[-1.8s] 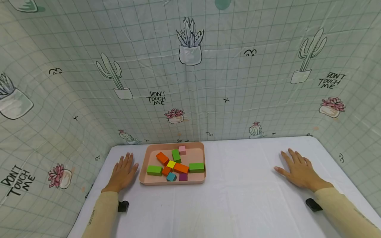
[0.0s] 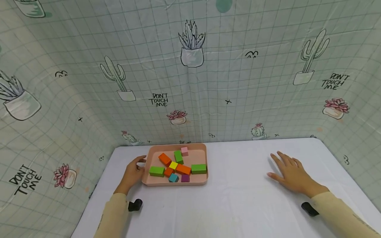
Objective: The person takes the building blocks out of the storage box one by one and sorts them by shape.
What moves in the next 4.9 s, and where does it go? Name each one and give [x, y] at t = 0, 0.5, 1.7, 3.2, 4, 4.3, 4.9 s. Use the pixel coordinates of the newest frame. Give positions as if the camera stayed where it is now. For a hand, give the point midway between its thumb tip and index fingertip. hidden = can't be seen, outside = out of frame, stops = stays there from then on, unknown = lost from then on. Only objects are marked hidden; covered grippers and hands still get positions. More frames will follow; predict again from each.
right hand: [269, 164] [255, 164] [231, 166] [216, 167] [208, 167] [204, 164] [198, 163]

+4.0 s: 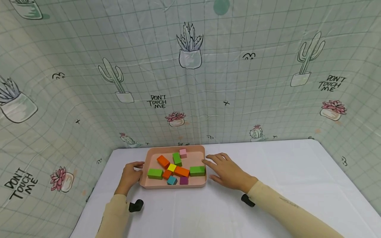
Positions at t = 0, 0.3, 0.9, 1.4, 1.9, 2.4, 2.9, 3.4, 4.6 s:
green rectangular block: [198, 171] [198, 171] [198, 171] [197, 171] [196, 171] [196, 172] [196, 173] [195, 173] [224, 155]
right hand: [207, 169] [202, 166] [197, 164] [199, 167] [197, 171] [197, 171] [196, 173] [196, 172] [224, 154]

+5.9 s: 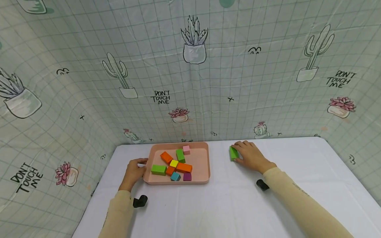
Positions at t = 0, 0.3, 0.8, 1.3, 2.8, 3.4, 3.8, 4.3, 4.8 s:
right hand: [234, 152] [234, 152] [233, 152] [223, 156] [200, 171] [195, 173] [191, 175] [188, 177] [191, 176]

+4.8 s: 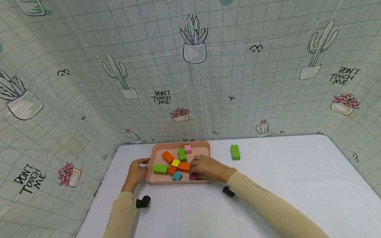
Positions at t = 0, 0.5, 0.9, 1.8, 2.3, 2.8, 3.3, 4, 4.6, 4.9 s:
purple cube: [193, 176] [202, 168] [224, 164] [239, 173] [239, 173] [239, 174] [239, 173] hidden hidden [239, 172]
right hand: [193, 175] [203, 167] [225, 164] [241, 172] [240, 173] [240, 173] [239, 172] [224, 169] [206, 169] [201, 170]

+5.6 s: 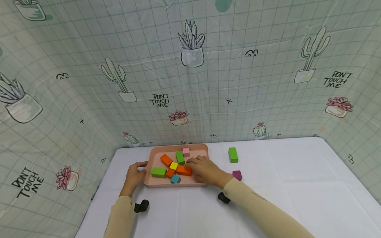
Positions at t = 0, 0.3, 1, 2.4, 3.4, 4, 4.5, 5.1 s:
orange rectangular block: [185, 171] [185, 171] [185, 172] [199, 169] [242, 155] [249, 157] [246, 157] [245, 156]
right hand: [190, 170] [187, 169] [185, 171] [199, 169] [242, 155] [249, 156] [245, 156] [244, 156]

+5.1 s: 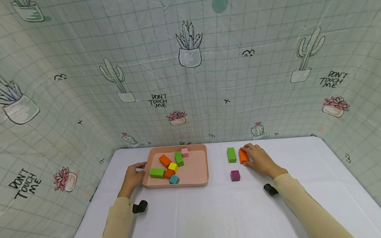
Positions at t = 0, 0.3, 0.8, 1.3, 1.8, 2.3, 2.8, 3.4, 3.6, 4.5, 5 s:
right hand: [242, 155] [241, 155] [240, 154] [240, 154] [241, 155] [233, 155] [211, 164] [191, 172] [187, 173] [179, 178] [177, 179]

